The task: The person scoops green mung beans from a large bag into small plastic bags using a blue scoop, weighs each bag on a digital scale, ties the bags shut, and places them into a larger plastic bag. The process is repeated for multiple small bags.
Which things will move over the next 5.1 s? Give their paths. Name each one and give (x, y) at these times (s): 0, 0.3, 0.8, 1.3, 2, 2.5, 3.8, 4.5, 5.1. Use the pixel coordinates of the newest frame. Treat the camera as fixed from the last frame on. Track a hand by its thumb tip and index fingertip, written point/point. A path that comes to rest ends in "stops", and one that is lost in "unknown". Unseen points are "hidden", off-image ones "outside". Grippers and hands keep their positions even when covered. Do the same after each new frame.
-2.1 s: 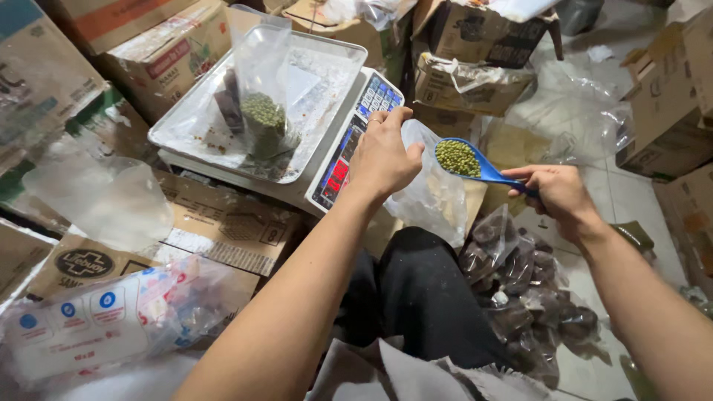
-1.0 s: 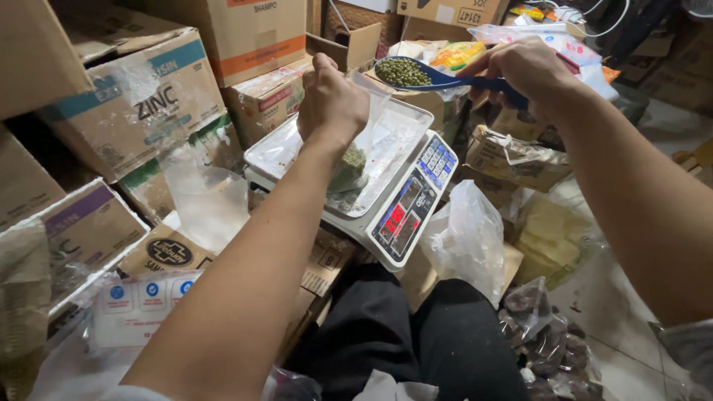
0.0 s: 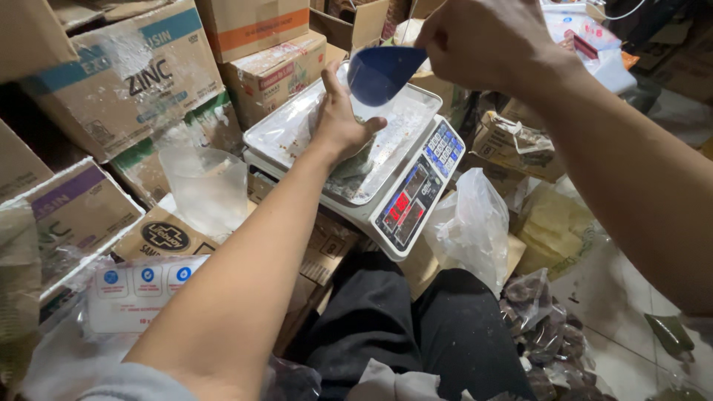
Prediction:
blue plastic scoop: (393, 69) (421, 61) (473, 158) (506, 210) (499, 271) hidden (508, 288) (509, 229) (500, 153)
small clear bag of mung beans: (356, 154) (358, 151) (351, 133) (342, 140) stops
large translucent white plastic bag: (470, 228) (470, 228) (470, 228) (470, 228) (495, 234) (506, 238) (489, 235) (477, 251) (465, 242)
left hand: (386, 121)/(337, 57) (382, 126)/(331, 65) (355, 145)/(334, 119) (407, 172)/(408, 169) (516, 193)/(504, 186) (510, 223)/(516, 193) (482, 217)/(476, 188) (476, 209)/(463, 187) (426, 160)/(419, 141)
right hand: (439, 46)/(422, 43) (485, 43)/(457, 48) (525, 182)/(502, 170) (549, 237)/(530, 224) (523, 293)/(512, 285) (514, 310)/(510, 316) (519, 298)/(507, 284) (553, 253)/(532, 240) (560, 172)/(532, 162)

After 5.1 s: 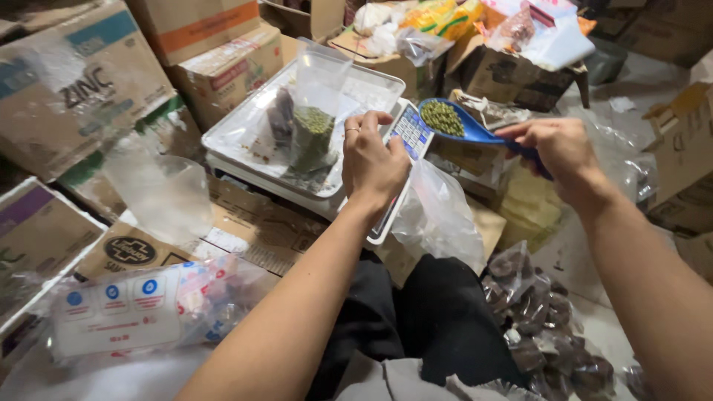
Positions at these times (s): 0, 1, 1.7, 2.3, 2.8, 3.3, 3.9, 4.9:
blue plastic scoop: (468, 128) (350, 67) (404, 68) (490, 141) (493, 225) (489, 275) hidden (508, 259)
large translucent white plastic bag: (437, 217) (437, 217) (437, 217) (437, 217) (437, 217) (465, 224) (504, 222) (485, 210)
left hand: (393, 141)/(385, 122) (326, 144)/(280, 105) (332, 130)/(306, 111) (411, 138)/(405, 120) (471, 157)/(460, 151) (454, 196)/(447, 196) (522, 214)/(540, 183) (471, 186)/(449, 153)
right hand: (527, 143)/(500, 135) (403, 49)/(384, 51) (467, 75)/(441, 70) (540, 154)/(520, 145) (533, 233)/(515, 230) (491, 270)/(493, 280) (483, 267)/(479, 269) (519, 261)/(511, 253)

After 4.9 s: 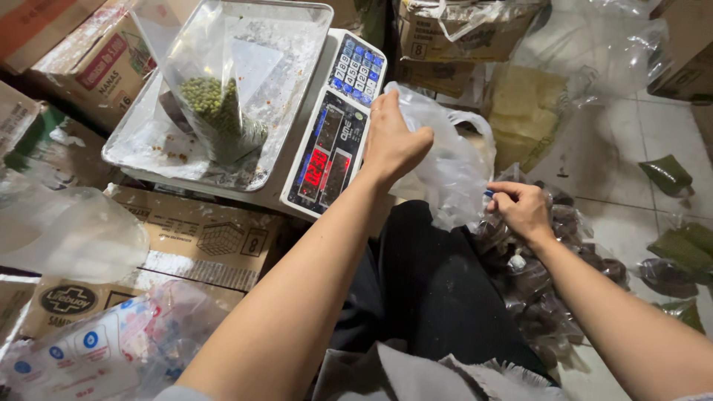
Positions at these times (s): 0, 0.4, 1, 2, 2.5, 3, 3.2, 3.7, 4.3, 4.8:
blue plastic scoop: (486, 194) (459, 159) (460, 127) outside (188, 8) outside outside (327, 76) (207, 266) (185, 292)
small clear bag of mung beans: (212, 106) (212, 106) (212, 106) (215, 95) (212, 95) (201, 100) (196, 106) (189, 121) (157, 154) (157, 154)
large translucent white plastic bag: (443, 156) (432, 178) (426, 187) (346, 277) stops
left hand: (423, 128)/(390, 89) (412, 147)/(376, 107) (413, 136)/(376, 97) (225, 132)/(115, 96) (220, 137)/(120, 103) (211, 135)/(103, 101) (207, 134)/(96, 99) (201, 151)/(99, 110) (129, 214)/(42, 191) (124, 231)/(36, 206)
right hand: (498, 195)/(489, 186) (496, 183)/(494, 173) (504, 146)/(497, 135) outside outside outside outside (378, 109)/(363, 94) (244, 291)/(229, 274) (194, 324)/(171, 299)

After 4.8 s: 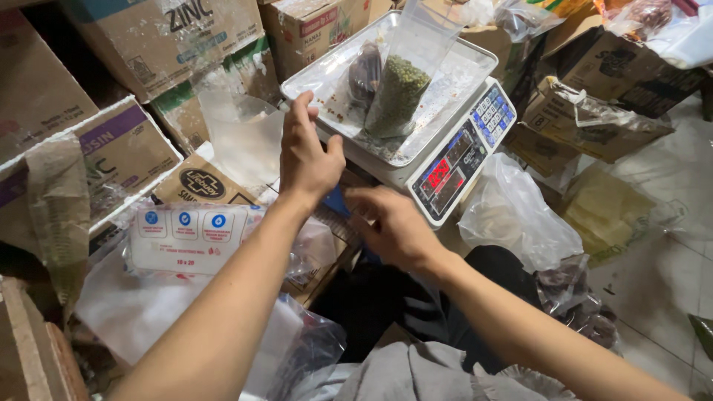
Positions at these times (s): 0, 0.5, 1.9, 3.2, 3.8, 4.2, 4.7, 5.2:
blue plastic scoop: (336, 203) (352, 192) stops
small clear bag of mung beans: (399, 91) (409, 102) (467, 168) (597, 330) (674, 359) outside (667, 319) (643, 323)
left hand: (335, 136)/(307, 90) (452, 65)/outside (500, 139)/(488, 144) (647, 291)/(672, 286) (688, 356)/(706, 345) outside (615, 260)/(593, 272) (657, 277)/(646, 276)
right hand: (353, 222)/(347, 196) (430, 85)/(454, 52) (505, 116)/(479, 121) outside/(706, 267) outside outside (612, 280)/(596, 280) (675, 315)/(681, 309)

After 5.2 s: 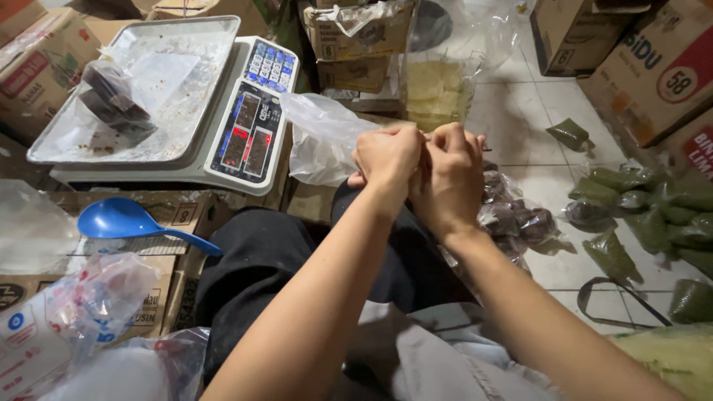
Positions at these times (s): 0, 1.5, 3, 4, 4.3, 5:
small clear bag of mung beans: (419, 173) (397, 210) (398, 210) (399, 209) (403, 208) (420, 201)
left hand: (409, 131)/(411, 134) (392, 144)/(391, 139) (385, 150)/(389, 150) (398, 154)/(402, 142) (402, 162)/(409, 155) (409, 149)/(422, 150)
right hand: (415, 154)/(418, 147) (402, 155)/(405, 151) (408, 169)/(409, 162) (401, 140)/(409, 149) (413, 126)/(414, 159) (438, 133)/(429, 128)

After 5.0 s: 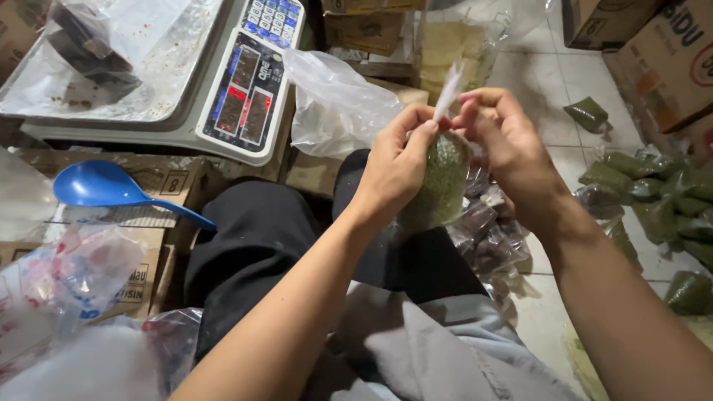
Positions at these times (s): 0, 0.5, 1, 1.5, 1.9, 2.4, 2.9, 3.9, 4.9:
small clear bag of mung beans: (437, 180) (504, 198) (573, 222) (592, 255) (569, 326) (694, 225) (694, 225) (694, 225) hidden
left hand: (433, 123)/(447, 125) (510, 119)/(526, 130) (613, 185)/(581, 200) (639, 237)/(602, 243) (602, 275)/(565, 284) (625, 274)/(590, 261) (628, 254)/(603, 251) (483, 193)/(460, 194) (62, 191)/outside
right hand: (471, 106)/(458, 99) (519, 196)/(498, 168) (578, 223)/(579, 200) (609, 255)/(587, 236) (593, 309)/(569, 306) outside outside (578, 199)/(572, 199) (185, 183)/(183, 180)

